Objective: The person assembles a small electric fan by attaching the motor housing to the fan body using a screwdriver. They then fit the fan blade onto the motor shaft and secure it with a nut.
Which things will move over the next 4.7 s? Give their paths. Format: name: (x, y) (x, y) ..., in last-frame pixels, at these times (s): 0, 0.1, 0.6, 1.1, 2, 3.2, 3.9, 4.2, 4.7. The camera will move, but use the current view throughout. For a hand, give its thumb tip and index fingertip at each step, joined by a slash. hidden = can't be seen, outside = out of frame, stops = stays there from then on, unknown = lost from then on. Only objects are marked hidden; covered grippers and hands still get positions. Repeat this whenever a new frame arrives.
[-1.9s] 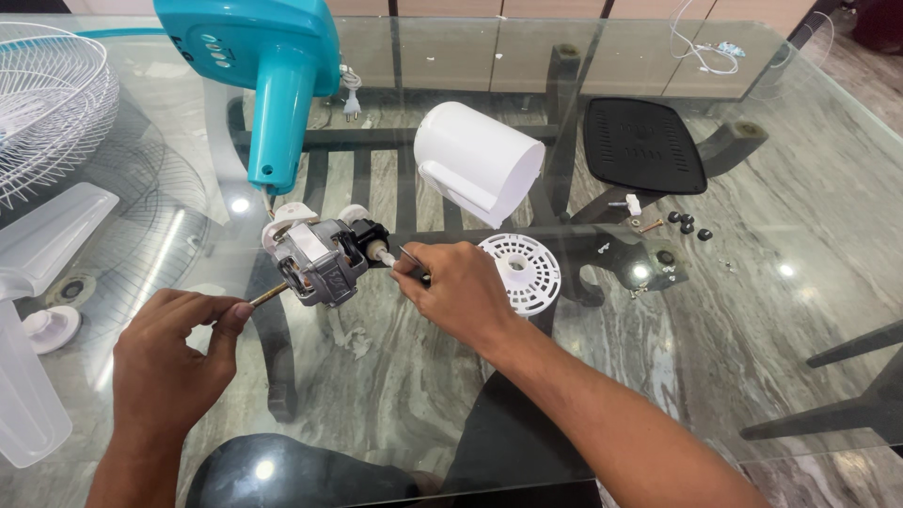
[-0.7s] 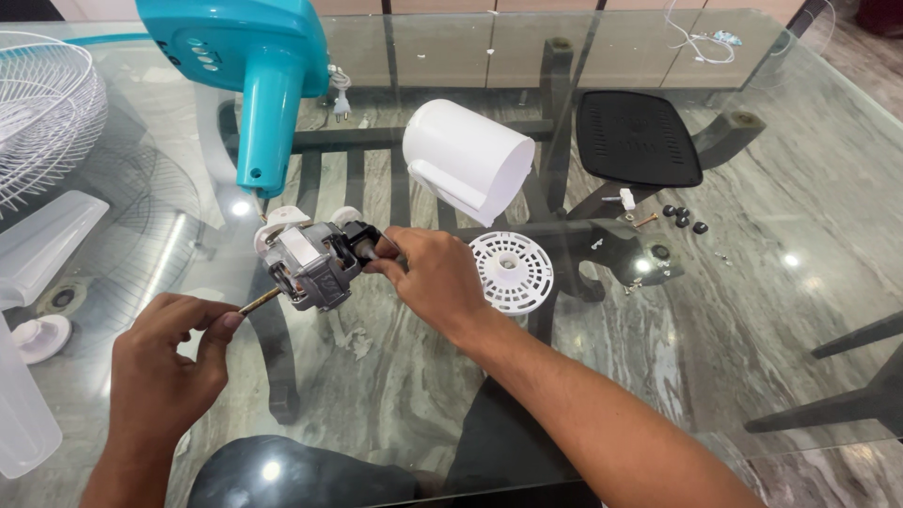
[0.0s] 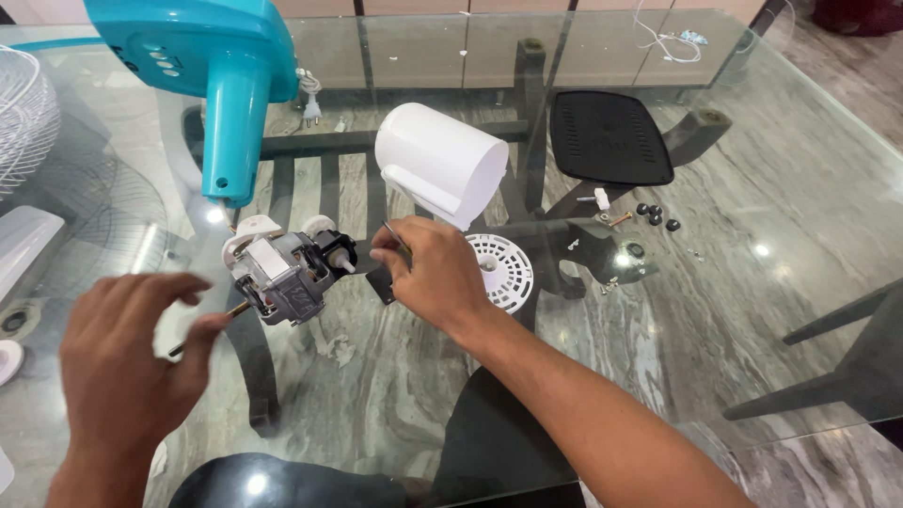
grey metal fan motor: (282, 277) (282, 277) (282, 277) (296, 289) (295, 289) (295, 294) stops
black plastic gearbox cover: (382, 284) (382, 284) (382, 284) (394, 274) (355, 263) (344, 259) (346, 254) stops
yellow-handled screwdriver: (401, 244) (406, 244) (415, 251) (408, 261) (418, 255) (392, 254) (387, 259) (376, 259) (367, 272)
left hand: (231, 314)/(200, 290) (273, 295)/(236, 265) (344, 189)/(339, 185) (348, 232)/(348, 220) (346, 217)/(344, 225) (340, 253)/(344, 235) (337, 254)/(343, 231) (335, 256)/(342, 231) (334, 265)/(336, 236)
right hand: (376, 253)/(382, 248) (381, 237)/(383, 230) (383, 282)/(405, 250) (386, 302)/(407, 271) (377, 265)/(376, 258) (362, 256)/(368, 246) (348, 275)/(367, 247) (350, 281)/(364, 234) (349, 277)/(361, 237)

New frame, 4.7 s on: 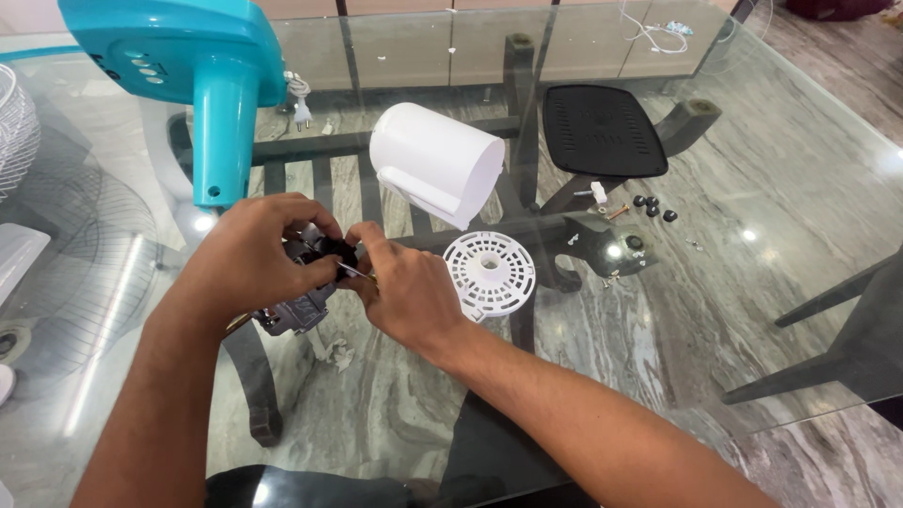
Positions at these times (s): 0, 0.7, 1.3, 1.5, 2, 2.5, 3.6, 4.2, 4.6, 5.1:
black plastic gearbox cover: (336, 255) (340, 257) (339, 257) (342, 258) (344, 257) stops
yellow-handled screwdriver: (363, 274) (385, 267) (391, 270) (410, 228) (647, 187) outside hidden (601, 203) (603, 155) (503, 193)
left hand: (329, 268)/(329, 239) (330, 266)/(333, 237) (332, 258)/(342, 234) (331, 258)/(343, 234) (333, 257)/(347, 235) (336, 253)/(347, 230) (340, 257)/(352, 235) (344, 255)/(354, 234) (342, 258)/(352, 237) (343, 260)/(346, 235)
right hand: (344, 280)/(354, 239) (367, 269)/(363, 235) (361, 278)/(359, 245) (391, 240)/(389, 229) (607, 228)/(618, 217) outside/(854, 120) (506, 223)/(510, 210) (585, 248)/(583, 232) (564, 174)/(565, 163) (379, 247)/(356, 236)

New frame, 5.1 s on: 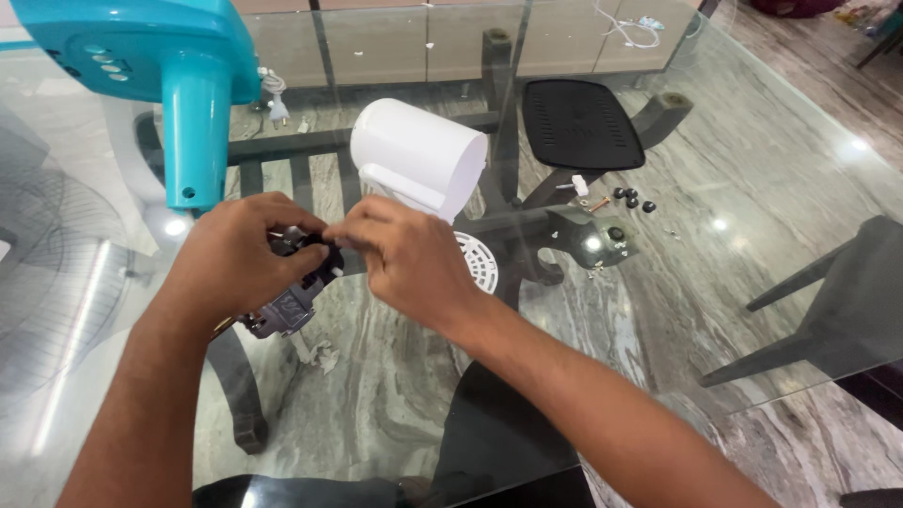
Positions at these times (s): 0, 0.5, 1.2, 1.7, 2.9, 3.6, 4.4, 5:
yellow-handled screwdriver: (480, 186) (375, 227) (371, 227) (373, 227) hidden (385, 244) (372, 252) (373, 252)
right hand: (356, 243)/(331, 232) (348, 245)/(336, 230) (337, 247)/(336, 236) (335, 249)/(338, 238) (367, 212)/(377, 191) (368, 251)/(357, 228) (358, 262)/(346, 243) (357, 259)/(373, 246)

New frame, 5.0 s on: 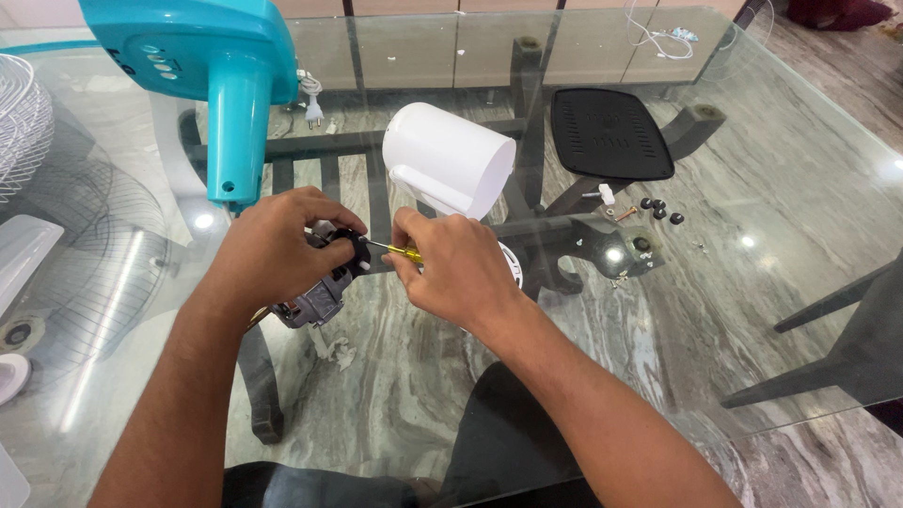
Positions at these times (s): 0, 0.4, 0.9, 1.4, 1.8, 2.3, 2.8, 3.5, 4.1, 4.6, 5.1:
left hand: (346, 252)/(357, 230) (347, 252)/(356, 230) (348, 252)/(357, 229) (348, 252)/(357, 231) (348, 251)/(357, 230) (346, 251)/(357, 231) (350, 250)/(359, 229) (350, 249)/(359, 229) (348, 249)/(359, 227) (348, 249)/(359, 227) (346, 249)/(350, 212)

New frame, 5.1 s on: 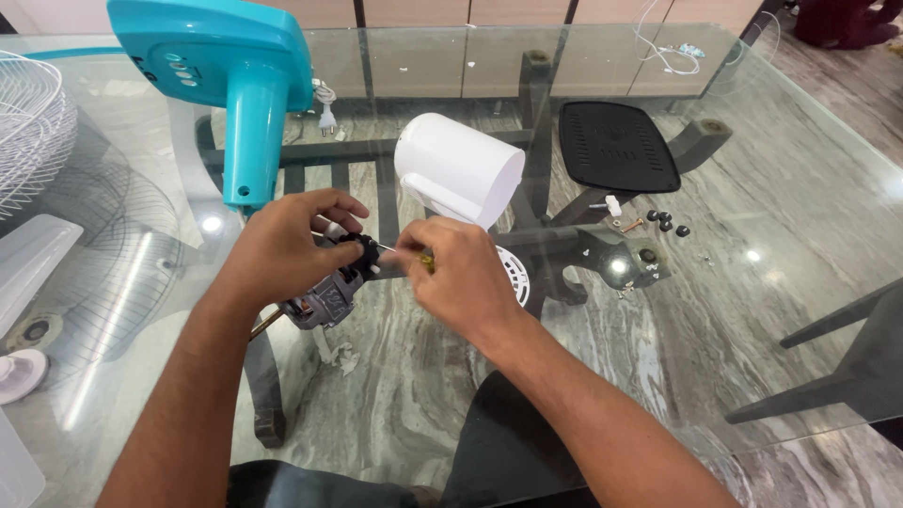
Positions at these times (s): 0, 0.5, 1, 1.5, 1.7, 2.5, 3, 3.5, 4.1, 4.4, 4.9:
grey metal fan motor: (323, 294) (324, 293) (324, 291) (329, 273) (319, 272) (300, 273) (297, 274) (282, 290) (284, 275) stops
black plastic gearbox cover: (364, 254) (366, 254) (364, 253) (361, 252) (354, 254) (339, 258) (338, 262) (333, 267) (339, 262) stops
yellow-handled screwdriver: (418, 258) (420, 256) (412, 257) (417, 256) (405, 263) (392, 274) (376, 260) (394, 268) (389, 239) (395, 248) (392, 278)
left hand: (356, 255)/(360, 219) (357, 255)/(362, 231) (351, 221)/(352, 208) (392, 266)/(354, 223) (378, 269)/(354, 235) (349, 257)/(342, 242) (347, 260)/(348, 245) (303, 267)/(276, 243) (339, 294)/(323, 239) (341, 299)/(335, 245) (332, 294)/(330, 241)
right hand: (388, 259)/(400, 250) (392, 249)/(398, 240) (398, 263)/(398, 239) (386, 260)/(397, 243) (401, 275)/(385, 256) (372, 287)/(383, 260) (385, 262)/(380, 273) (380, 266)/(384, 269) (390, 240)/(377, 246) (380, 251)/(384, 250) (376, 276)/(386, 273)

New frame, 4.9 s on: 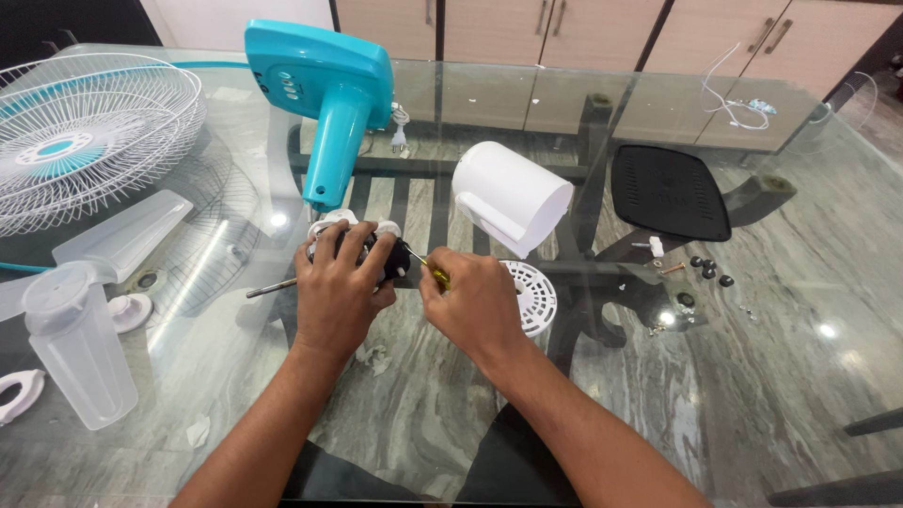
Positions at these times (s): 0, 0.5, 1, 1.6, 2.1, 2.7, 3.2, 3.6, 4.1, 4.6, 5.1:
grey metal fan motor: (351, 261) (351, 260) (350, 262) (351, 259) (358, 257) (352, 258) (335, 254) (335, 262) (343, 266) (383, 267) (383, 271)
black plastic gearbox cover: (395, 258) (398, 257) (396, 258) (395, 257) (395, 254) (390, 253) (376, 239) (375, 241) (385, 245) (425, 242) (418, 241)
yellow-handled screwdriver: (436, 274) (422, 261) (418, 262) (465, 248) (633, 227) (636, 260) (573, 217) (448, 269) (450, 265) (480, 254) (478, 252)
left hand: (382, 282)/(388, 235) (390, 284)/(387, 238) (389, 283)/(390, 240) (384, 285)/(385, 233) (388, 281)/(377, 230) (381, 276)/(336, 220) (378, 258)/(299, 231) (376, 261)/(302, 226) (392, 269)/(319, 234) (415, 305)/(355, 232) (410, 296)/(346, 243)
right hand: (423, 270)/(431, 269) (426, 271)/(432, 275) (418, 268)/(424, 278) (446, 237)/(452, 247) (607, 240)/(623, 236) (617, 292)/(641, 285) (542, 212)/(551, 211) (420, 276)/(419, 265) (420, 262)/(413, 265) (452, 249)/(446, 254) (445, 252)/(443, 250)

